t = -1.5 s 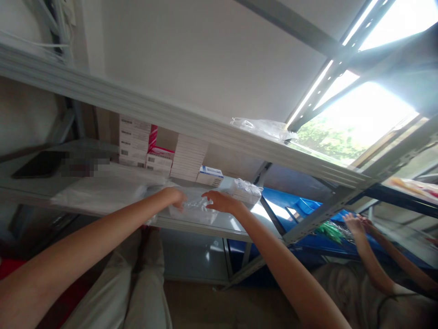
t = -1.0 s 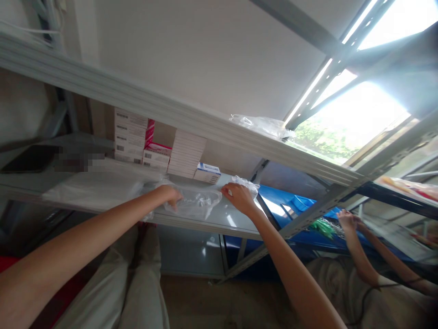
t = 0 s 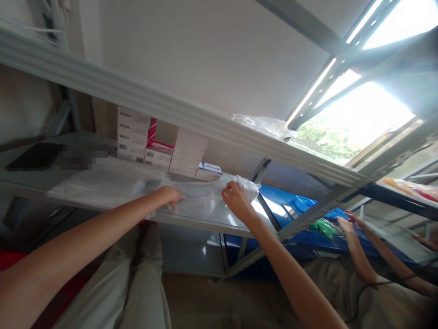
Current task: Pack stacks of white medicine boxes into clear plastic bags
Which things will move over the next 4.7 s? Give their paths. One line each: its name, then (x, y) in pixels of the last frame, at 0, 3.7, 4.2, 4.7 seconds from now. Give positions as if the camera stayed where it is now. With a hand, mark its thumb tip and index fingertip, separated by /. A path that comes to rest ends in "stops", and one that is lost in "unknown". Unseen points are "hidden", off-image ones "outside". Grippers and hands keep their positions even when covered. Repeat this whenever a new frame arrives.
left hand: (172, 215)/(185, 198) (182, 205)/(185, 196) unknown
right hand: (222, 194)/(222, 194) (204, 208)/(204, 191) (201, 208)/(202, 193) (222, 177)/(215, 173)

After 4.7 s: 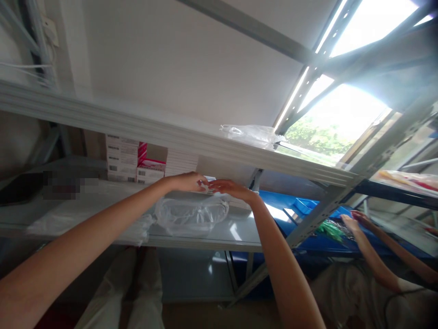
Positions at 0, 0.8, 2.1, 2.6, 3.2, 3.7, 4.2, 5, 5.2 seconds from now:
stack of white and blue medicine boxes: (208, 184) (210, 185) (221, 185) (202, 205) (198, 211) (196, 215) (193, 210) (188, 208) (187, 207)
left hand: (202, 191)/(208, 190) (204, 193)/(211, 176) (211, 198)/(225, 171) (193, 221)/(202, 190) (185, 224)/(201, 198) (185, 222)/(200, 200) (182, 219)/(194, 199) (167, 213)/(184, 189) (149, 207)/(159, 194)

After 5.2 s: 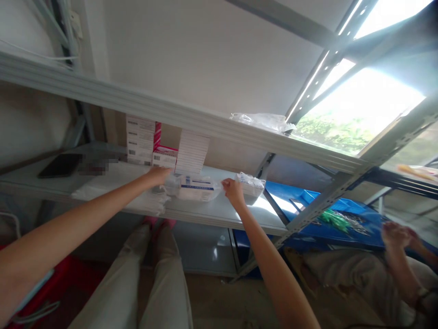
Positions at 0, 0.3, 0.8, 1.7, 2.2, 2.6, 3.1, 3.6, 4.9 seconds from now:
clear plastic bag: (196, 189) (192, 189) (192, 184) (199, 184) (197, 182) (197, 182) (197, 179) (198, 179) (199, 183)
left hand: (165, 185)/(173, 175) (168, 177)/(168, 178) unknown
right hand: (223, 182)/(220, 184) (224, 179)/(224, 187) (226, 169)/(222, 174) (207, 203)/(207, 196) (209, 198)/(211, 201) (209, 198)/(211, 195) (215, 195)/(223, 185) (204, 168)/(202, 174) unknown

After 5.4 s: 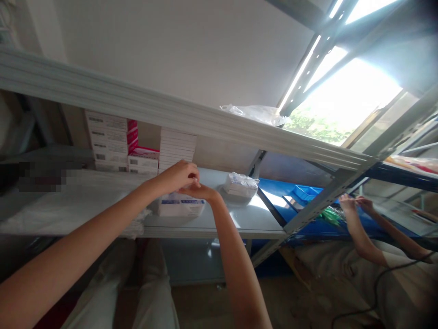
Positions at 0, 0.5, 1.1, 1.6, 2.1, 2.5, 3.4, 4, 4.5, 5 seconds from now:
clear plastic bag: (181, 202) (180, 198) (179, 198) (180, 201) (180, 201) (180, 201) (182, 202) (182, 203) (199, 195) (250, 170)
stack of white and blue medicine boxes: (181, 205) (181, 205) (181, 205) (181, 205) (181, 205) (181, 205) (181, 205) (181, 206) (203, 196) (255, 170)
left hand: (196, 180)/(196, 185) (185, 179)/(191, 177) (179, 171)/(179, 173) (185, 188)/(187, 190) (183, 186)/(180, 191) (183, 182)/(186, 181) (160, 191)/(164, 195) (186, 195)/(183, 195) (196, 180)/(198, 185) (254, 155)/(259, 148)

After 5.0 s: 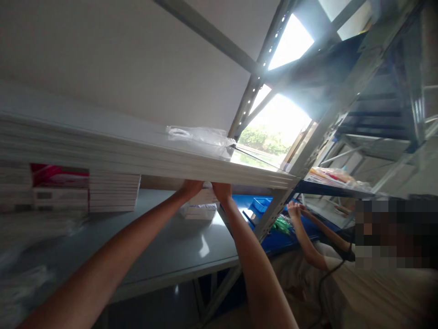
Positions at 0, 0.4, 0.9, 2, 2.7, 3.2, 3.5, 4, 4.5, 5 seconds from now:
left hand: (205, 177)/(211, 169) (208, 188)/(208, 185) (197, 208)/(189, 191) (193, 206)/(188, 193) (194, 208)/(187, 192) (169, 221)/(173, 209) (158, 254)/(167, 240) (144, 300)/(152, 269) outside/(128, 291) outside/(124, 290)
right hand: (212, 179)/(205, 176) (214, 189)/(208, 188) (222, 202)/(219, 197) (215, 206)/(212, 203) (215, 207)/(217, 201) (197, 234)/(204, 221) (148, 270)/(149, 250) (149, 272)/(151, 252) stops

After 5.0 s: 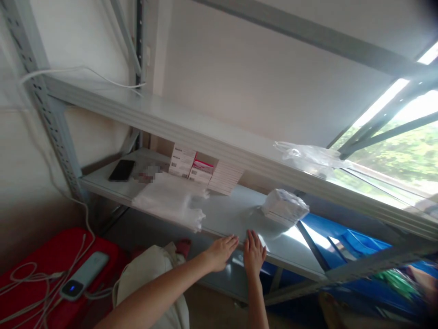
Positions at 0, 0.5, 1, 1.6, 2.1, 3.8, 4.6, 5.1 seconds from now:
clear plastic bag: hidden hidden hidden (176, 197) (176, 197) (182, 200) (247, 213) (244, 216)
left hand: (230, 264)/(240, 243) (239, 259)/(244, 242) (242, 254)/(244, 242) (181, 222)/(183, 212) (163, 225)/(163, 221) (192, 195)/(190, 197) (237, 198)/(248, 184) (224, 197)/(228, 186)
right hand: (249, 241)/(249, 231) (250, 242)/(250, 232) (251, 242)/(249, 233) (251, 243)/(249, 234) (234, 261)/(226, 254) unknown

